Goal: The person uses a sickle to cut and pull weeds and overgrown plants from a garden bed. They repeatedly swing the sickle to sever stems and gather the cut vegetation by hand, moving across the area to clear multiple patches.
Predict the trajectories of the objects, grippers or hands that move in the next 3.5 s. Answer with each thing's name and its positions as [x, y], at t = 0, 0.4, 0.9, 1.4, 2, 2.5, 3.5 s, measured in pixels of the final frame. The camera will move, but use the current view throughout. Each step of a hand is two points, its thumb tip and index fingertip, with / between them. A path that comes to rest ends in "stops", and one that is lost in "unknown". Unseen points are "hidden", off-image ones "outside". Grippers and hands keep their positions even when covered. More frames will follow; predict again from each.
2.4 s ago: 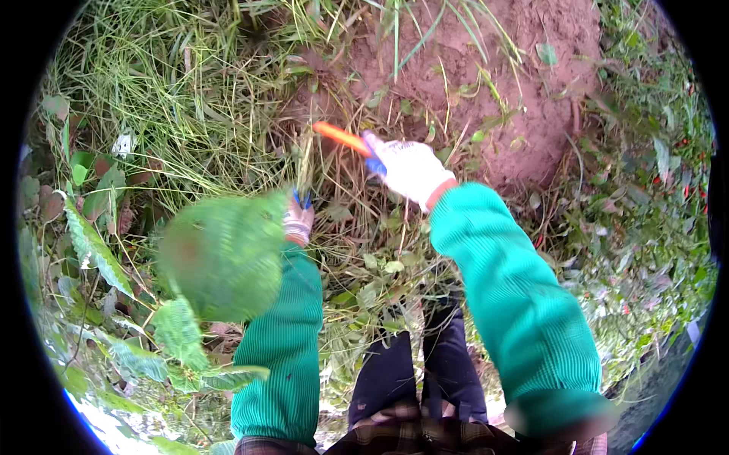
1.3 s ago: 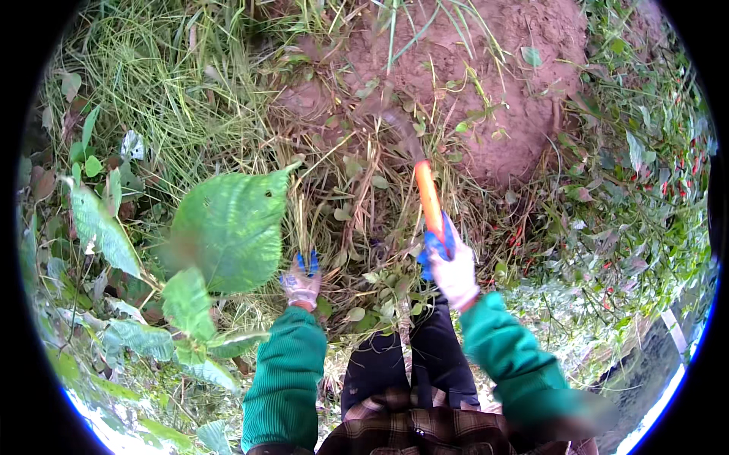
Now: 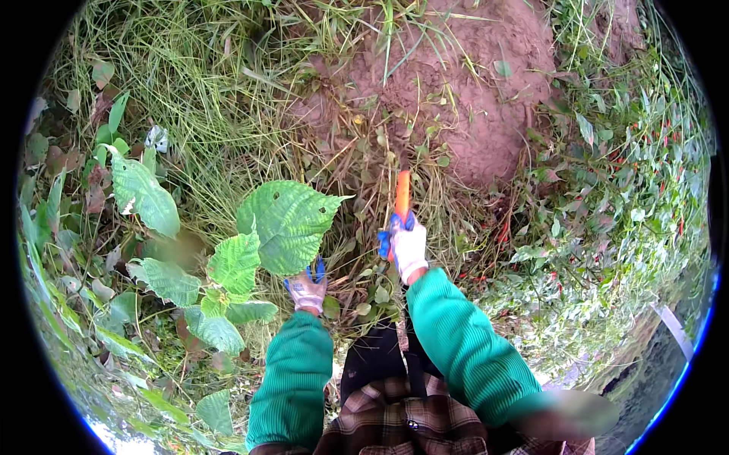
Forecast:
orange-handled sickle: [403, 182] [414, 251] [413, 192] [507, 206] [268, 206] [222, 271] [155, 299]
bunch of weed stems: [325, 253] [346, 236] [391, 208] [384, 201] hidden hidden hidden
broad-leaved plant with white undersides: [211, 256] [211, 256] [211, 256] [211, 256] [166, 357] [186, 336] [190, 326]
left hand: [323, 271]/[302, 258] [336, 260]/[313, 243] [393, 240]/[384, 232] [370, 222]/[350, 201] [171, 325]/[153, 322] [208, 335]/[189, 325] [209, 322]/[195, 320]
right hand: [391, 224]/[389, 222] [419, 292]/[419, 284] [424, 222]/[404, 226] [510, 265]/[502, 259] [334, 279]/[328, 230] [268, 319]/[266, 295] [187, 295]/[171, 274]

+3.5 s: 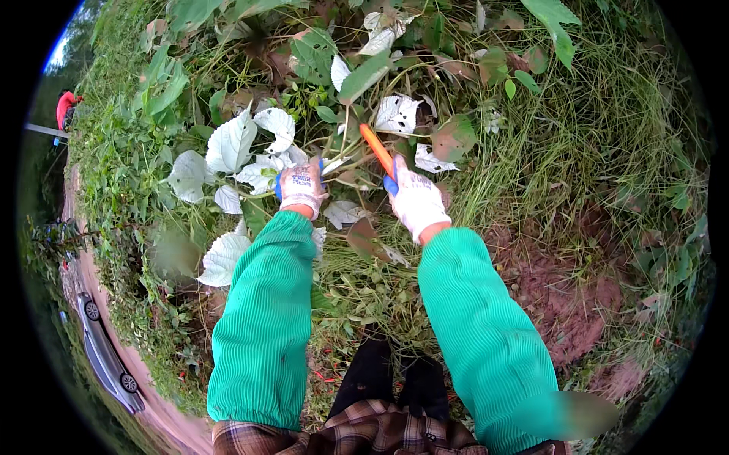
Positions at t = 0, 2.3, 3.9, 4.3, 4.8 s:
orange-handled sickle: [368, 133] [492, 384] [542, 300] [544, 284] [539, 260]
broad-leaved plant with white undersides: [313, 165] [412, 282] [382, 254] stops
left hand: [325, 189]/[318, 170] [406, 282]/[413, 255] [563, 375]/[587, 361] [573, 304]/[585, 282] [520, 287]/[517, 276]
right hand: [396, 184]/[407, 161] [477, 417]/[492, 408] [528, 330]/[536, 322] [533, 318]/[537, 313] [538, 306]/[540, 294]

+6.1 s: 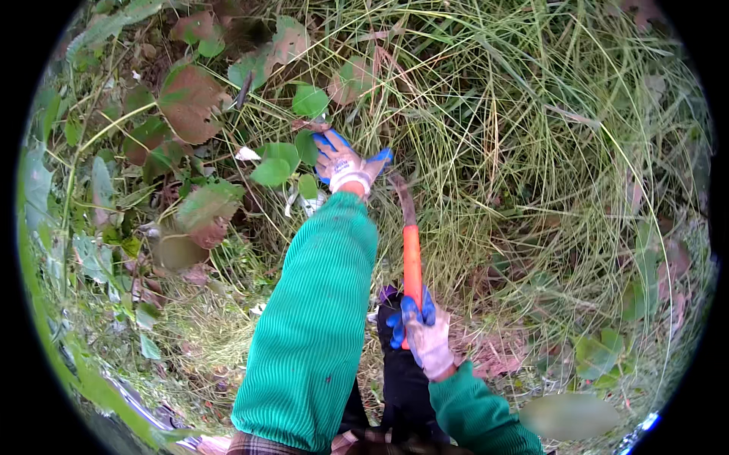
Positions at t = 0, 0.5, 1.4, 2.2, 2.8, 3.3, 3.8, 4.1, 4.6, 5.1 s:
orange-handled sickle: [411, 234] [396, 166] [292, 125] [306, 134] [321, 220] [351, 285] [337, 268] [340, 276] [374, 260] [293, 208]
handful of green grass: [359, 131] [343, 139] [303, 319] hidden hidden hidden hidden hidden hidden hidden
bunch of round-leaved weeds: [290, 154] [290, 154] [290, 154] [234, 208] [259, 210] [281, 296] [294, 356] hidden hidden hidden
bunch of long grass: hidden hidden hidden hidden hidden hidden hidden [281, 171] [273, 189] [273, 187]
left hand: [384, 156]/[321, 129] [354, 153]/[339, 159] [314, 330]/[303, 291] [236, 190]/[232, 184] [253, 216]/[246, 202] [294, 324]/[283, 308] [302, 328]/[280, 291] [319, 196]/[258, 186] [291, 208]/[295, 201] [295, 212]/[281, 221]
right hand: [404, 307]/[404, 292] [423, 243]/[437, 207] [328, 206]/[341, 167] [348, 225]/[349, 183] [364, 281]/[366, 243] [384, 336]/[389, 310] [337, 319]/[338, 314] [345, 339]/[344, 319] [377, 327]/[380, 308] [316, 248]/[307, 254]

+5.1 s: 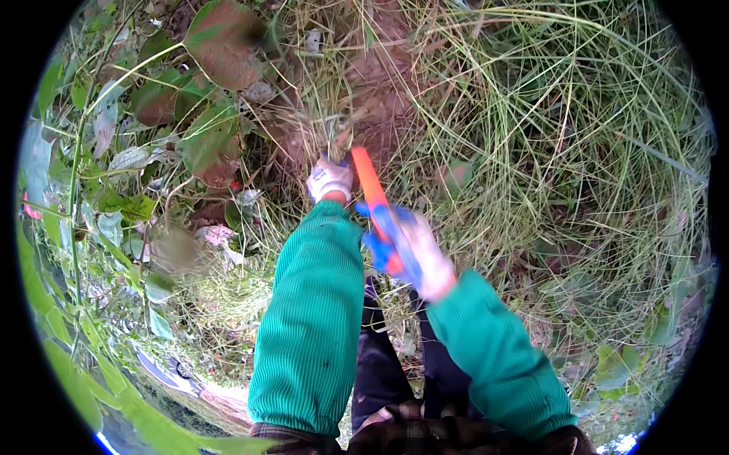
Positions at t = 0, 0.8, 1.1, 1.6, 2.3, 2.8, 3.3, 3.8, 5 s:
orange-handled sickle: [361, 159] [405, 222] [360, 316] [321, 192] [308, 186] [365, 230] [349, 205] [388, 232] [373, 278]
bunch of long grass: [328, 131] [361, 230] [308, 269] [268, 307] hidden hidden hidden hidden hidden
bunch of dry grass: hidden hidden hidden hidden [290, 189] [290, 189] [293, 199] [343, 211] [354, 244]
left hand: [349, 161]/[330, 168] [361, 267]/[350, 254] [285, 297]/[276, 286] [277, 337]/[266, 313] [336, 251]/[326, 226] [308, 185]/[273, 181] [295, 214]/[285, 213] [357, 246]/[323, 213] [351, 275]/[342, 267]
right hand: [382, 209]/[367, 213] [424, 311]/[445, 287] [357, 345]/[369, 333] [351, 241]/[359, 216] [359, 228]/[354, 203] [408, 276]/[412, 246] [398, 239]/[391, 220] [418, 284]/[426, 255] [383, 324]/[397, 308]

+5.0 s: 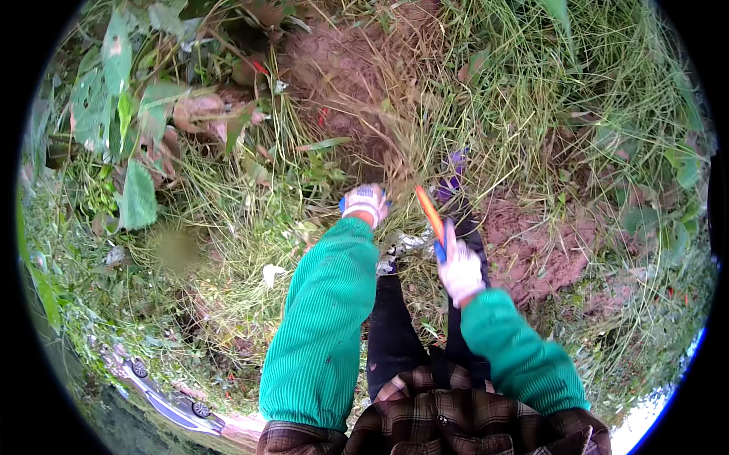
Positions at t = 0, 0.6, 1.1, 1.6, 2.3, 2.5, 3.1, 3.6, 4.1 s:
orange-handled sickle: [420, 195] [414, 191] [349, 209] [352, 245] [315, 228] [351, 260] [318, 251] [306, 233] [280, 196]
bunch of dry grass: [387, 171] [297, 294] hidden hidden hidden hidden hidden hidden hidden
bunch of grass and weeds: hidden hidden [303, 189] [304, 146] [290, 158] [314, 184] [287, 176] [317, 179] [329, 320]
left hand: [390, 207]/[376, 204] [301, 329]/[293, 325] [302, 308]/[299, 287] [302, 156]/[272, 159] [301, 189]/[290, 187] [334, 224]/[319, 216] [313, 201]/[288, 185] [333, 218]/[322, 215] [339, 332]/[332, 322]
right hand: [444, 249]/[455, 223] [424, 250]/[444, 224] [353, 253]/[351, 251] [375, 298]/[369, 289] [357, 269]/[341, 265] [388, 304]/[372, 296] [362, 300]/[351, 291] [347, 285]/[339, 279] [335, 248]/[327, 216]

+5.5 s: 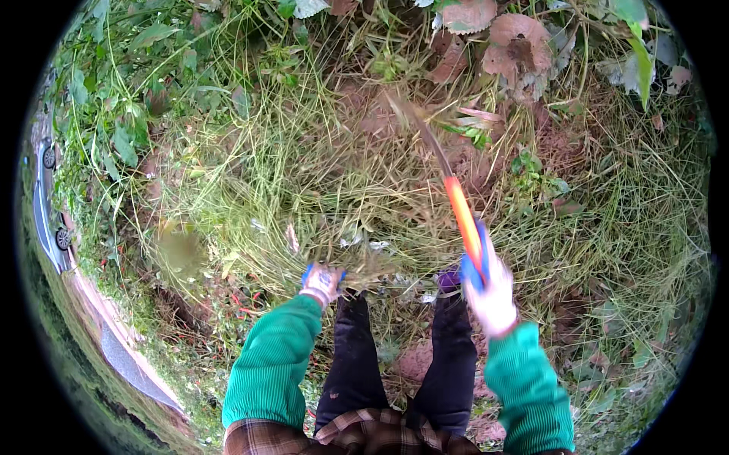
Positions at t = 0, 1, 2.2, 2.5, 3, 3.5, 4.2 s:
orange-handled sickle: [452, 185] [432, 177] [388, 139] [383, 132] [433, 163] [480, 193] [439, 186]
tuft of grass: [355, 271] [379, 156] hidden hidden hidden hidden hidden
bunch of grass stalks: hidden hidden [344, 133] [344, 133] [373, 216] [356, 227] [402, 174]
left hand: [342, 286]/[340, 267] [370, 188]/[363, 170] [367, 163]/[344, 136] [360, 165]/[344, 146] [393, 254]/[380, 231] [411, 257]/[401, 215] [422, 216]/[409, 208]
right hand: [461, 258]/[481, 222] [453, 240]/[464, 207] [430, 194]/[433, 159] [429, 183]/[429, 152] [479, 223]/[480, 191] [502, 251]/[512, 220] [459, 232]/[441, 232]

